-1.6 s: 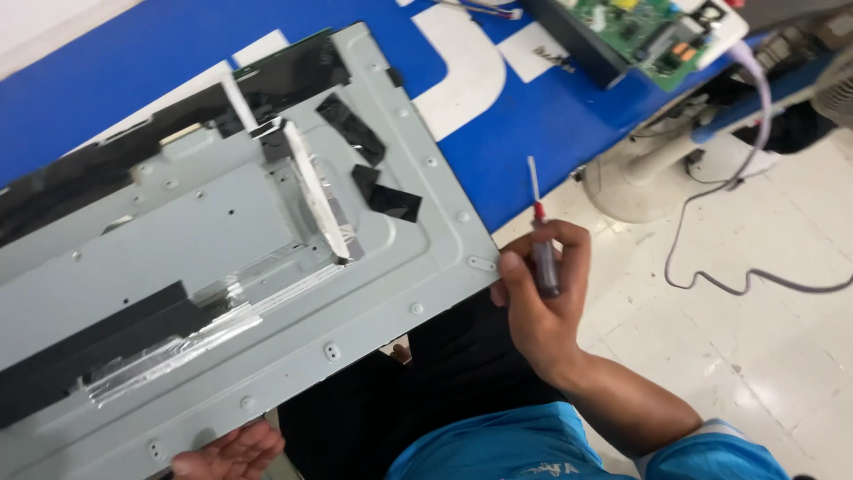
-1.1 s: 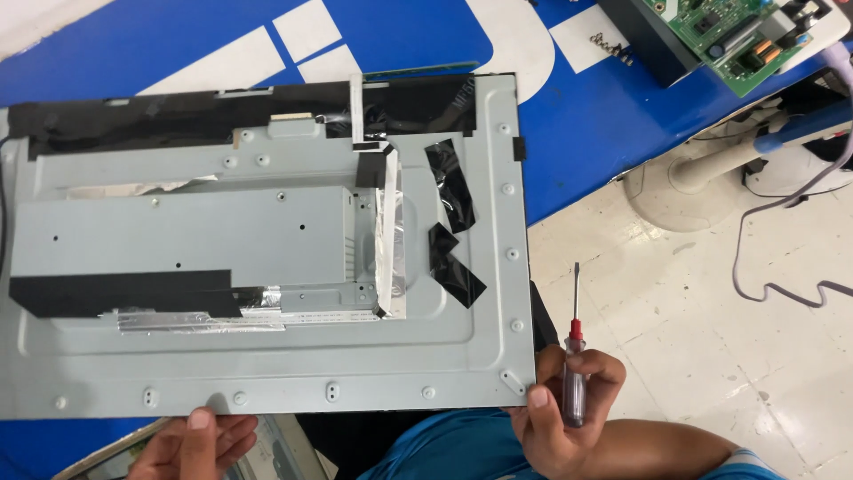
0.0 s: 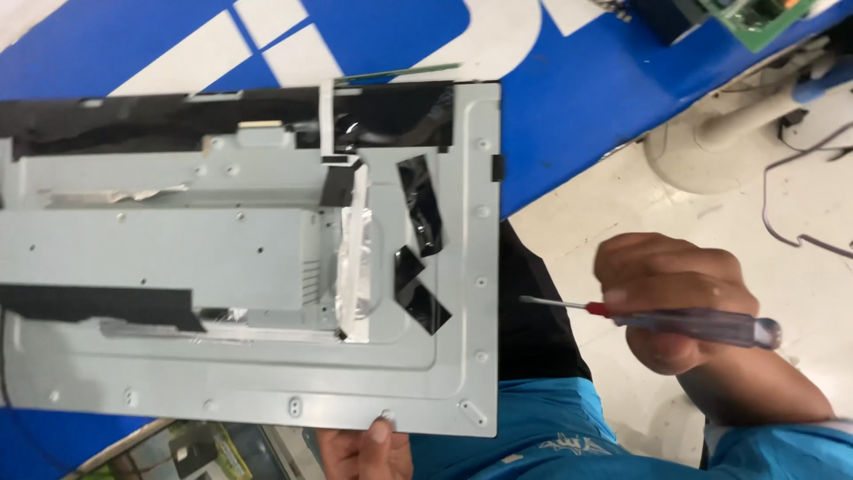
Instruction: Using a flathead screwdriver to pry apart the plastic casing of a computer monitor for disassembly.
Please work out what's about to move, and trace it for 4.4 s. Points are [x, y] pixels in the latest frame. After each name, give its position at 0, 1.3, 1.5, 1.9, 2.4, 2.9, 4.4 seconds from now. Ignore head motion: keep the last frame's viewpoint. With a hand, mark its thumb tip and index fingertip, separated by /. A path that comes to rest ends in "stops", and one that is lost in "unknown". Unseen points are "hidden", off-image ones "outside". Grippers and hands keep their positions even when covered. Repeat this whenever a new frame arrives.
grey metal-backed monitor panel: [227, 253] [270, 242] [276, 241] [259, 245] [261, 240] [257, 244] [248, 247]
flathead screwdriver with clear handle and red collar: [653, 319] [415, 292] [472, 296] [508, 302] [531, 267] [543, 275] [615, 322]
left hand: [382, 422]/[342, 384] [522, 432]/[523, 355] [522, 431]/[514, 346] [504, 439]/[505, 376] [517, 430]/[518, 357] [520, 426]/[525, 355] [523, 448]/[507, 332]
right hand: [672, 348]/[618, 309] [436, 309]/[463, 287] [481, 313]/[491, 293] [505, 312]/[502, 281] [507, 302]/[510, 276] [519, 307]/[520, 284] [597, 329]/[583, 301]

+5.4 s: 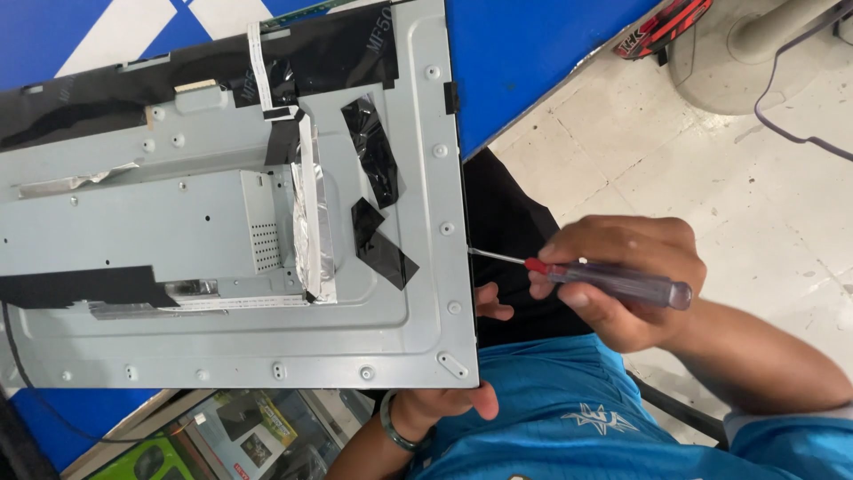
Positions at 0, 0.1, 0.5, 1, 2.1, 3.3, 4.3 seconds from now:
flathead screwdriver with clear handle and red collar: [584, 273] [582, 255] [590, 279] [593, 350] [538, 367] [541, 293] [580, 446]
left hand: [496, 410]/[468, 287] [495, 407]/[459, 284] [459, 417]/[452, 288] [461, 398]/[414, 318] [477, 383]/[463, 349] [494, 384]/[472, 341] [442, 380]/[423, 333]
right hand: [570, 279]/[551, 252] [562, 251]/[536, 232] [604, 282]/[562, 259] [574, 368]/[553, 330] [492, 384]/[500, 351] [551, 295]/[522, 287] [548, 465]/[544, 406]

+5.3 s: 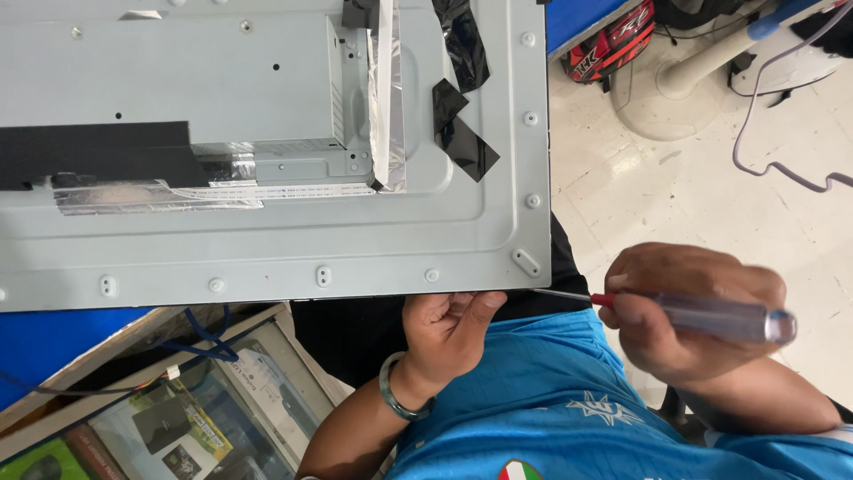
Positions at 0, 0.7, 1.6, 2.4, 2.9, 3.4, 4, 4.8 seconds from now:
grey metal-backed monitor panel: [260, 100] [260, 100] [231, 97] [213, 105] [186, 116] outside outside outside
flathead screwdriver with clear handle and red collar: [666, 309] [579, 395] [722, 280] [611, 283] [644, 286] [781, 293] [770, 268] [809, 256]
left hand: [496, 297]/[489, 279] [498, 296]/[492, 261] [502, 265]/[486, 258] [495, 279]/[485, 249] [503, 304]/[500, 283] [472, 357]/[439, 330] [296, 291]/[310, 332] [306, 256]/[325, 277]
right hand: [615, 295]/[620, 284] [544, 400]/[567, 346] [672, 257]/[638, 257] [541, 295]/[533, 247] [581, 333]/[556, 271] [680, 290]/[627, 172] [690, 272]/[634, 168] [718, 254]/[626, 155]

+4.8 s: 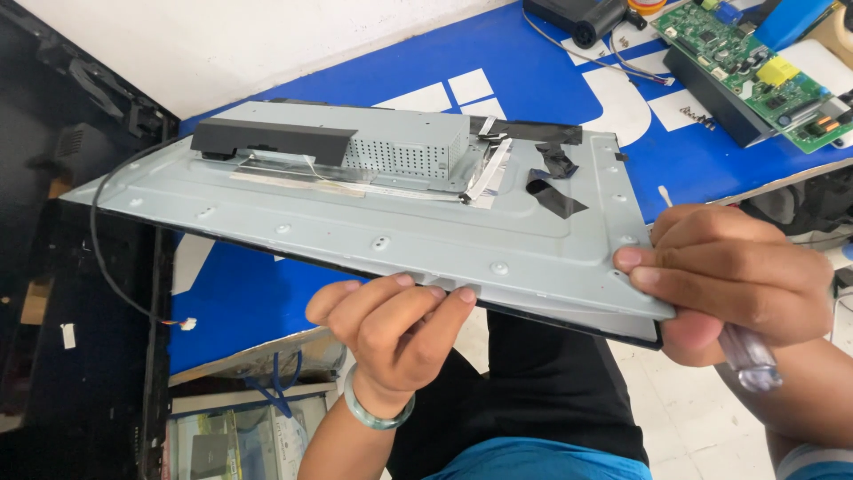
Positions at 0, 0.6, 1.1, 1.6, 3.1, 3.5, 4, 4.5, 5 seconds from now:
grey metal-backed monitor panel: [380, 180] [378, 170] [372, 172] [390, 180] [378, 203] [364, 202] [378, 218] [371, 224] [392, 214]
flathead screwdriver with clear handle and red collar: [736, 340] [752, 346] [751, 352] [708, 378] [691, 431] [687, 441] [684, 445] [689, 415] [692, 394]
left hand: [464, 282]/[472, 294] [454, 281]/[460, 296] [463, 284]/[470, 291] [538, 368]/[552, 344] [539, 413]/[544, 391] [522, 367]/[521, 391] [417, 364]/[375, 424] [299, 323]/[275, 262] [338, 292]/[298, 239]
right hand: [684, 327]/[643, 275] [714, 336]/[659, 275] [708, 338]/[664, 274] [660, 373]/[621, 302] [628, 422]/[602, 343] [614, 418]/[590, 343] [614, 414]/[594, 342] [634, 386]/[621, 341] [667, 362]/[662, 320]

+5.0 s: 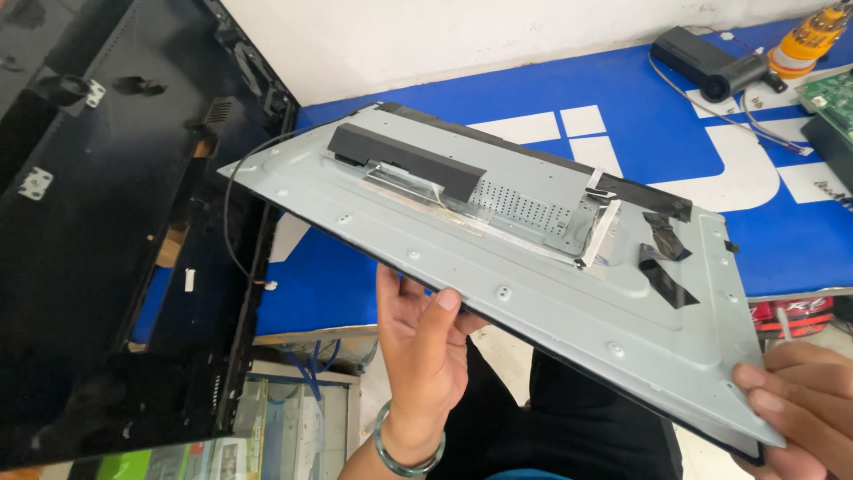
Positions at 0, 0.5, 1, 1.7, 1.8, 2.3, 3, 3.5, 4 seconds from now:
grey metal-backed monitor panel: [500, 227] [512, 212] [516, 208] [505, 226] [497, 232] [474, 238] [517, 256] [520, 267] [513, 259]
flathead screwdriver with clear handle and red collar: outside [817, 471] [825, 337] [688, 390] [676, 392] [648, 406] [677, 403] [669, 414] [668, 405]
black plastic monitor bezel frame: [259, 267] [259, 267] [259, 267] [259, 267] [259, 267] [259, 267] [324, 227] [397, 283] [435, 283]
left hand: [449, 292]/[410, 233] [476, 305]/[424, 255] [478, 308]/[423, 258] [416, 320]/[377, 245] [410, 326]/[374, 251] [379, 339]/[351, 265] [366, 285]/[370, 282] [393, 360]/[356, 226] [431, 315]/[477, 321]
right hand: [769, 445]/[769, 398] [787, 445]/[760, 389] [775, 300]/[739, 317] [657, 366]/[640, 381] [642, 371]/[626, 383] [616, 392]/[598, 403] [644, 395]/[613, 370] [631, 401]/[603, 369] [634, 393]/[606, 363]

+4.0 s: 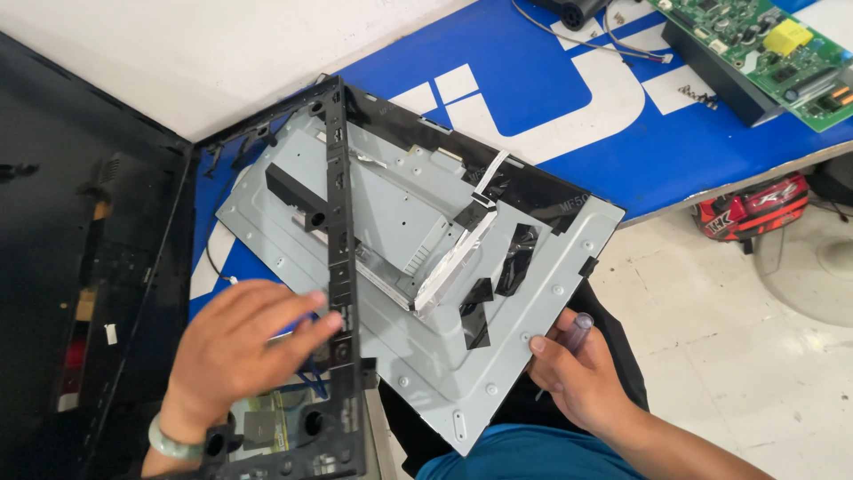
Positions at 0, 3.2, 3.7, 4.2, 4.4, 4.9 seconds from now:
grey metal-backed monitor panel: [407, 240] [441, 184] [431, 192] [434, 209] [434, 209] [430, 222]
flathead screwdriver with clear handle and red collar: [570, 341] [518, 373] [503, 388] [591, 380] [598, 422] [567, 411]
black plastic monitor bezel frame: [341, 280] hidden hidden [213, 235] stops
right hand: [537, 338]/[515, 316] [480, 343]/[470, 361] [476, 391]/[487, 394] [592, 403]/[595, 359] [605, 428]/[588, 403] [603, 443]/[609, 393]

